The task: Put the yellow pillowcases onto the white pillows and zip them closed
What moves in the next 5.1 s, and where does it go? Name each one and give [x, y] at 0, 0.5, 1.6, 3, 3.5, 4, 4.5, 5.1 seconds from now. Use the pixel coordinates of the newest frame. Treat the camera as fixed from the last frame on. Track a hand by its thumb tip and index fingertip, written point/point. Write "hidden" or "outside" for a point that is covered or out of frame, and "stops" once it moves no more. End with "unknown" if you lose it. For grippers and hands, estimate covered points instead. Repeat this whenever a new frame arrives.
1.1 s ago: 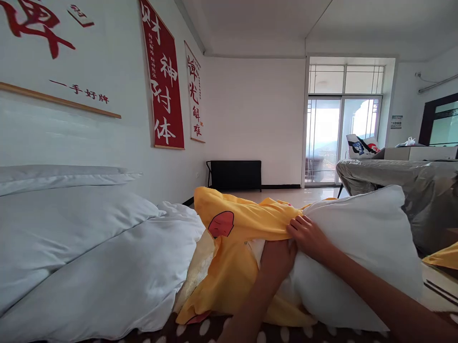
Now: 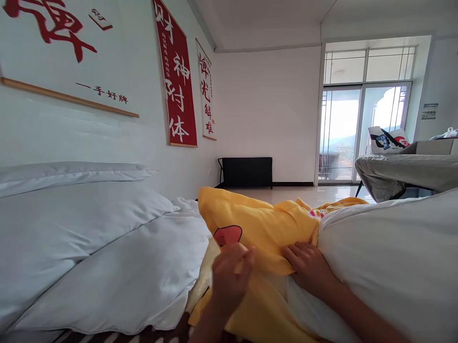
yellow cartoon-print pillowcase: [261, 238] [251, 261] [238, 263] [241, 247] [239, 244] [238, 253] [237, 248] [250, 268]
white pillow: [386, 267] [378, 283] [333, 312] [343, 300] [353, 292] [363, 285] [383, 292] [444, 326]
left hand: [251, 256]/[248, 269] [208, 233]/[204, 229] [173, 233]/[174, 232] [260, 272]/[270, 260] [258, 269]/[269, 263] [268, 282]/[279, 285] [268, 271]/[272, 273] [235, 242]/[237, 241]
right hand: [294, 260]/[287, 260] [279, 312]/[291, 305] [267, 245]/[285, 243] [266, 219]/[283, 227] [284, 256]/[269, 228] [282, 225]/[276, 217] [284, 227]/[283, 230] [295, 236]/[294, 242]

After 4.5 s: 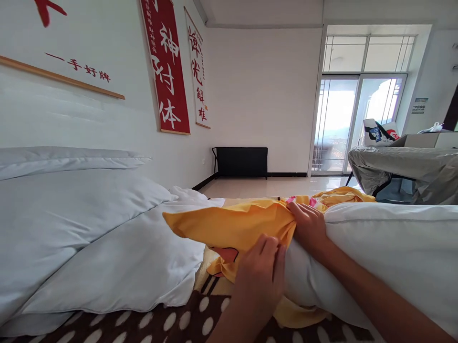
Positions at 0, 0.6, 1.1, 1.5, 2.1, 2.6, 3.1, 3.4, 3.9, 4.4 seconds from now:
yellow cartoon-print pillowcase: [247, 231] [262, 247] [266, 236] [265, 244] [254, 252] [253, 258] [266, 249] [272, 256] [280, 246] [279, 241]
white pillow: [379, 262] [424, 280] outside [440, 288] [399, 268] [404, 277] [408, 279] [420, 287] [414, 292] [392, 282]
left hand: [280, 248]/[283, 250] [247, 224]/[247, 224] [269, 188]/[249, 187] [252, 204]/[236, 210] [254, 226]/[236, 221] [248, 211]/[228, 226] [247, 200]/[226, 218] [254, 197]/[231, 216] [257, 207]/[230, 223] [254, 201]/[225, 217]
right hand: [290, 212]/[288, 215] [303, 218]/[301, 224] [343, 195]/[332, 195] [308, 220]/[298, 203] [297, 209]/[297, 210] [294, 218]/[293, 221] [321, 243]/[311, 240] [342, 307]/[322, 297] [259, 276]/[243, 243] [249, 272]/[241, 239]

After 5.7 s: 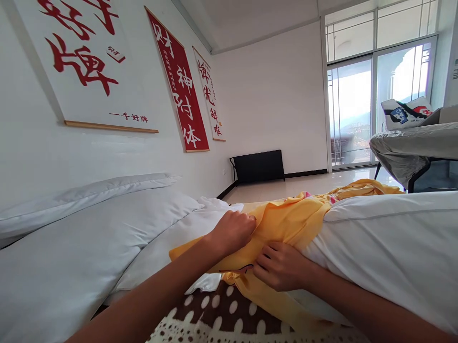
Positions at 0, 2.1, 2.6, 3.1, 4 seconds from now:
yellow cartoon-print pillowcase: [272, 233] [284, 218] [284, 205] [292, 201] [303, 217]
white pillow: [383, 257] [342, 256] [317, 251] [301, 245] [298, 234]
left hand: [245, 229]/[246, 232] [242, 249]/[245, 253] [272, 221]/[269, 215] unknown
right hand: [258, 266]/[265, 271] [368, 201]/[376, 203] [346, 219]/[346, 219] [322, 208]/[326, 205] [294, 263]/[293, 266]

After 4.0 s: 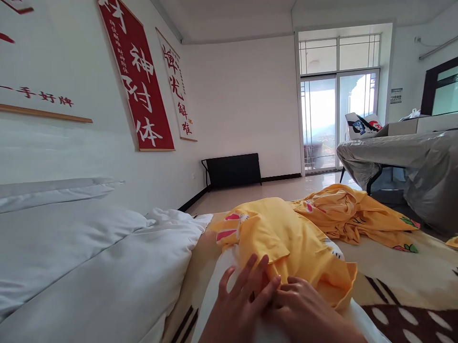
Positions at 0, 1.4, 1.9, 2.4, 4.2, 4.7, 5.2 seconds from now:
yellow cartoon-print pillowcase: [283, 243] [258, 244] [260, 260] [267, 266] [271, 266] stops
right hand: [270, 317]/[269, 320] [330, 260]/[299, 232] [347, 258]/[347, 273] [336, 293]/[323, 285] [329, 231]/[324, 240] [324, 270]/[329, 277] [324, 262]/[330, 268]

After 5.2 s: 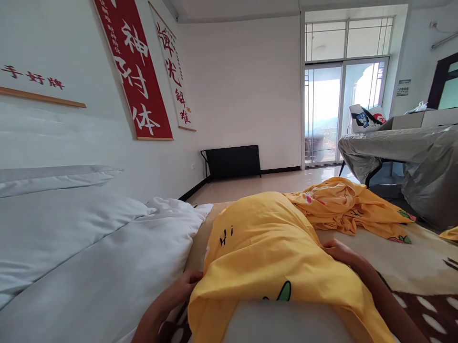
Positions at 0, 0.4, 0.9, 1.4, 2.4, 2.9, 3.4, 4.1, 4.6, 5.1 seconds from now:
yellow cartoon-print pillowcase: [268, 257] [265, 246] [261, 251] [263, 244] [264, 215] [262, 220] stops
white pillow: [283, 324] [283, 324] [283, 324] [283, 324] [283, 324] [283, 324] [269, 239] [274, 259] [277, 278] [278, 291]
left hand: [204, 285]/[203, 293] [245, 311]/[240, 257] [220, 298]/[232, 281] unknown
right hand: [321, 251]/[326, 257] [295, 256]/[290, 229] [323, 304]/[306, 269] [363, 282]/[334, 272] [331, 179]/[327, 178] [332, 214]/[332, 204] [325, 224]/[323, 225] [344, 218]/[333, 222] [298, 288]/[312, 308] [282, 289]/[301, 306]

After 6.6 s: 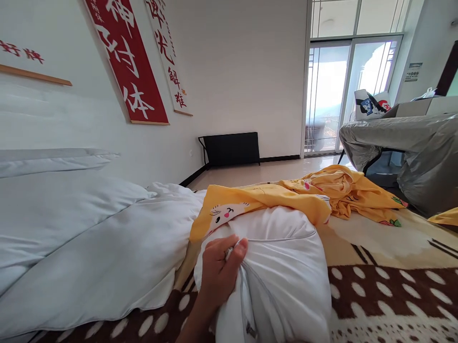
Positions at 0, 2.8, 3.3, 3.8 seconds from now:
white pillow: [272, 272] [264, 261] [270, 257] [276, 254]

